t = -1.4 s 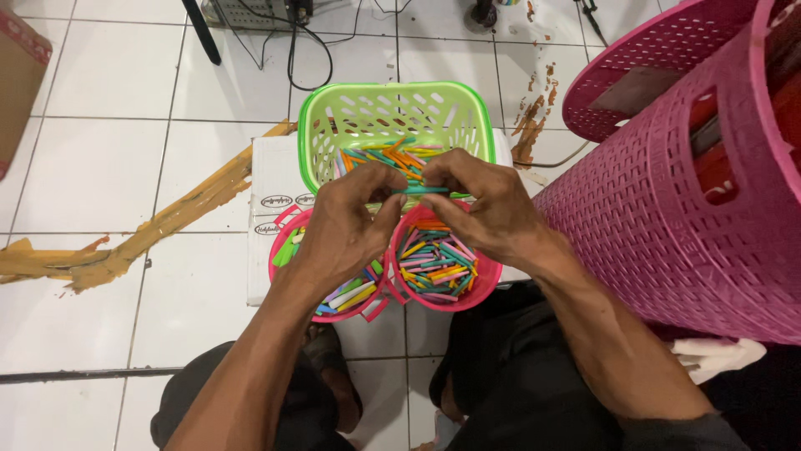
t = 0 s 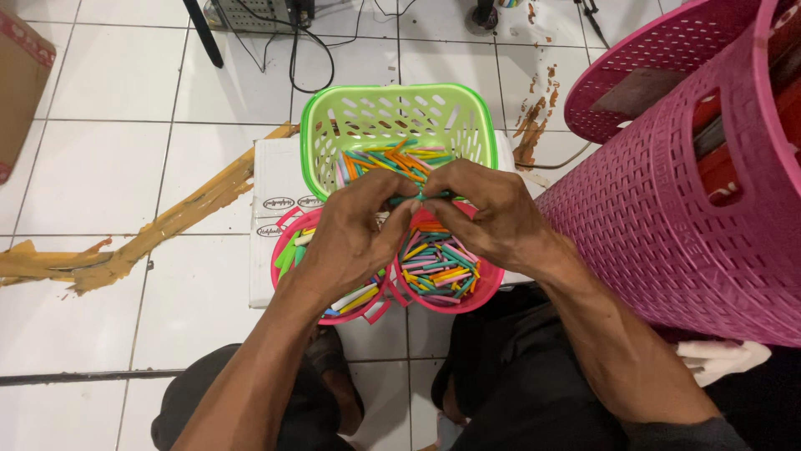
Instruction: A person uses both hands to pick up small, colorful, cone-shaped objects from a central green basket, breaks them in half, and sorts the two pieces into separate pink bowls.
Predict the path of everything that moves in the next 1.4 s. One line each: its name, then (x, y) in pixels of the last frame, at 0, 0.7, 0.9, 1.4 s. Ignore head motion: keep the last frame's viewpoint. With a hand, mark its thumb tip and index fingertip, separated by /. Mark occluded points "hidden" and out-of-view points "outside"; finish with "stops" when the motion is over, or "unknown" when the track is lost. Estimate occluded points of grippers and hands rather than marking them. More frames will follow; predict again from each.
left hand: (412, 205)/(419, 193) (406, 205)/(417, 194) (395, 203)/(406, 187) (413, 212)/(418, 198)

